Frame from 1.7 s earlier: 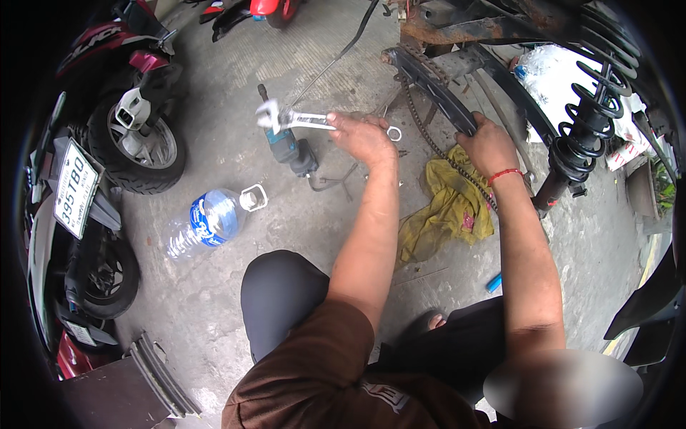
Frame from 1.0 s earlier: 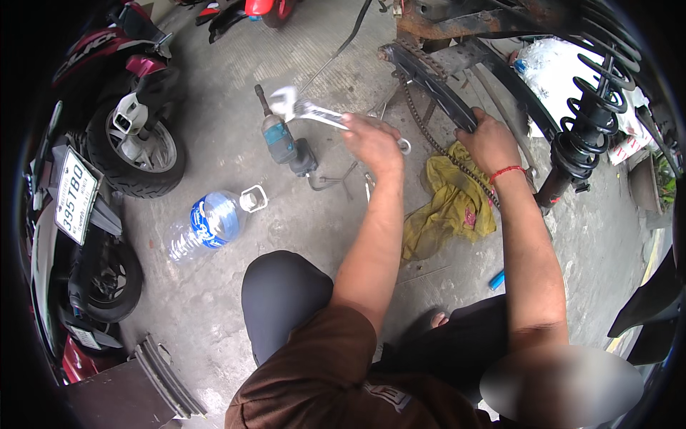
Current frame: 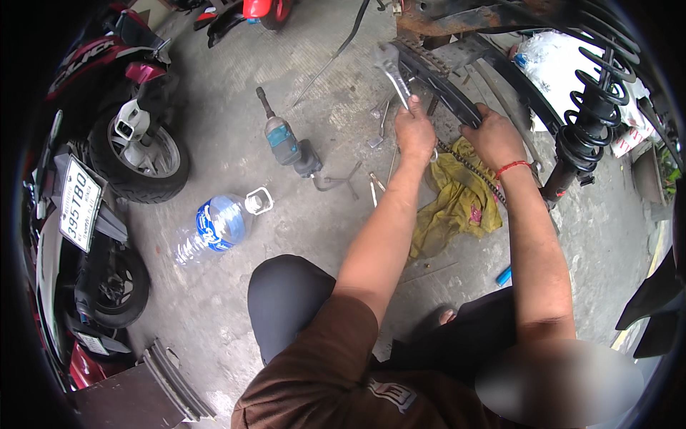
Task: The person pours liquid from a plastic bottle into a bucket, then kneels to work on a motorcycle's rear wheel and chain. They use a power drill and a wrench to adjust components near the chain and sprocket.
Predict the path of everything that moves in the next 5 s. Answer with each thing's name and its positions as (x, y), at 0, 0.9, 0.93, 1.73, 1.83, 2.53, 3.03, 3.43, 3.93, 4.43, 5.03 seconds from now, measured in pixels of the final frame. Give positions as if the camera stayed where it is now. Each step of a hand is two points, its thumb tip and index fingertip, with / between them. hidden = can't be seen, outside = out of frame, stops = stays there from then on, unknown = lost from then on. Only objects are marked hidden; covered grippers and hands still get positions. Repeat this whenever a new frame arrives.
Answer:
silver adjustable wrench: (406, 99) (365, 123) (354, 124) (345, 107) (320, 120) (380, 123) (350, 124) (345, 109) (343, 121) (403, 101) (380, 134)
left hand: (401, 93)/(414, 113) (376, 112)/(394, 126) (359, 116)/(380, 124) (348, 101)/(371, 108) (329, 108)/(355, 108) (377, 112)/(396, 128) (346, 114)/(368, 121) (340, 102)/(365, 111) (346, 102)/(364, 110) (373, 92)/(388, 105) (387, 131)/(394, 143)
right hand: (467, 130)/(477, 110) (468, 130)/(477, 110) (467, 129)/(477, 110) (467, 130)/(478, 109) (466, 128)/(478, 108) (469, 129)/(477, 111) (465, 129)/(474, 112) (464, 127)/(471, 111) (470, 122)/(460, 109) (460, 126)/(465, 109) (465, 128)/(469, 109)

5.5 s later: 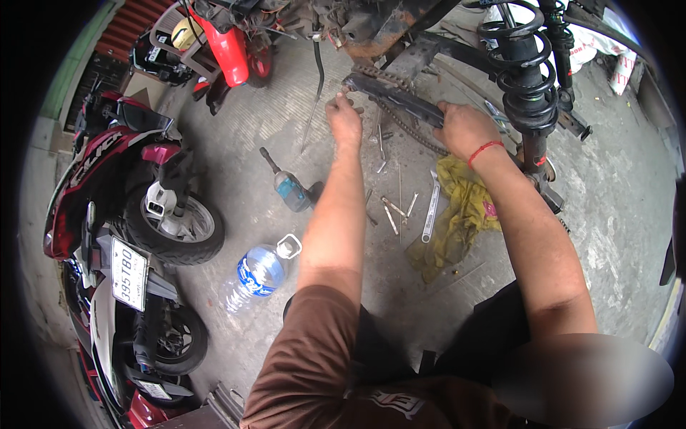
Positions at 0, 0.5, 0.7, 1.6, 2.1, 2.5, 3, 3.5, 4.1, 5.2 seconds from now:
left hand: (343, 97)/(346, 102) (334, 87)/(346, 98) (344, 104)/(353, 119) (427, 195)/(430, 193) (447, 187)/(451, 187) (453, 190)/(458, 193) (468, 192)/(472, 193) (464, 189)/(470, 192) (448, 215)/(449, 212) (436, 234)/(438, 229)
right hand: (439, 132)/(442, 111) (443, 132)/(445, 113) (444, 132)/(448, 111) (453, 128)/(464, 106) (460, 126)/(474, 112) (461, 128)/(480, 117) (462, 128)/(483, 122) (458, 129)/(481, 124) (448, 128)/(467, 110) (441, 124)/(458, 104)

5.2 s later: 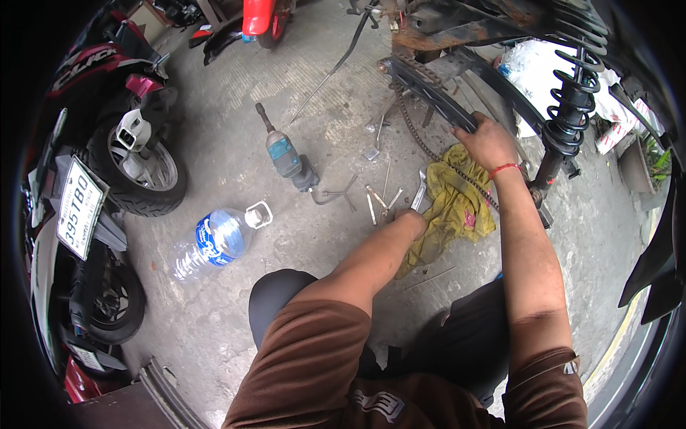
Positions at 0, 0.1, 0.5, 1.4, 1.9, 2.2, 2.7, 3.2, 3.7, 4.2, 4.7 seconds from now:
left hand: (411, 233)/(412, 229) (412, 233)/(413, 229) (412, 234)/(413, 230) (415, 231)/(418, 228) (430, 228)/(430, 225) (438, 229)/(436, 228) (434, 234)/(436, 231) (429, 234)/(430, 230) (433, 231)/(435, 226) (438, 227)/(440, 224) (439, 219)/(441, 219)
right hand: (457, 130)/(474, 118) (458, 130)/(475, 118) (458, 129)/(476, 119) (458, 131)/(476, 123) (466, 130)/(485, 122) stops

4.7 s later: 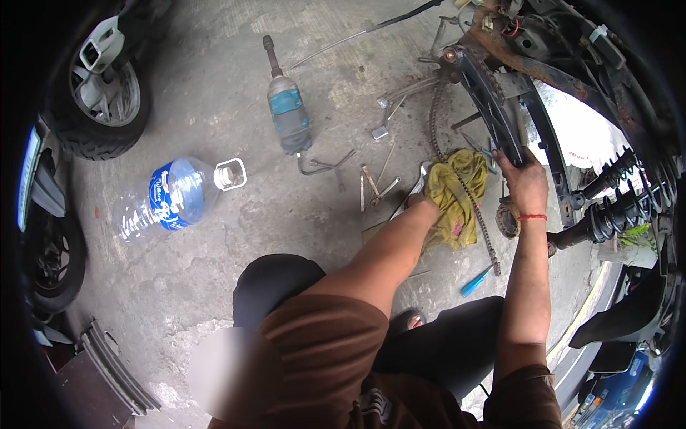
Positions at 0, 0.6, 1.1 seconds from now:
left hand: (425, 218)/(425, 217) (430, 242)/(428, 229) (284, 279)/(272, 266)
right hand: (496, 153)/(518, 154) (492, 154)/(504, 156) (464, 309)/(472, 288)

